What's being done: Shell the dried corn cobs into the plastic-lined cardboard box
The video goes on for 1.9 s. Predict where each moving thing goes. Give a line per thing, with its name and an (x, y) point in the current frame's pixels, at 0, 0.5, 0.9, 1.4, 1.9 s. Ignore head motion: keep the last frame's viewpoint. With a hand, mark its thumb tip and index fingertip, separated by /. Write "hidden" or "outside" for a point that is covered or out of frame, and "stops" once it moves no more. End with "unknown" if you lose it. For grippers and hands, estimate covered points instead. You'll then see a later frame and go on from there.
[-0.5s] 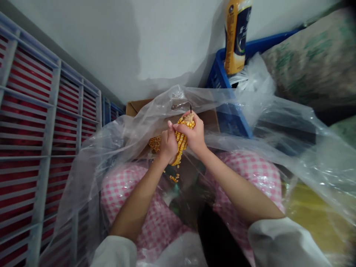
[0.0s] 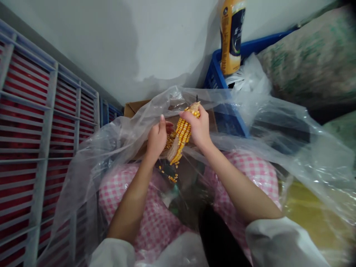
partly shelled yellow corn cob: (183, 133) (178, 146) (182, 131) (180, 138) (183, 129)
left hand: (164, 116)/(174, 126) (166, 122)/(180, 128) (169, 120)/(178, 130) (167, 117)/(173, 129) (178, 127)/(182, 136)
right hand: (181, 111)/(186, 114) (175, 120)/(180, 121) (184, 110)/(188, 114) (184, 112)/(186, 116) (188, 110)/(191, 115)

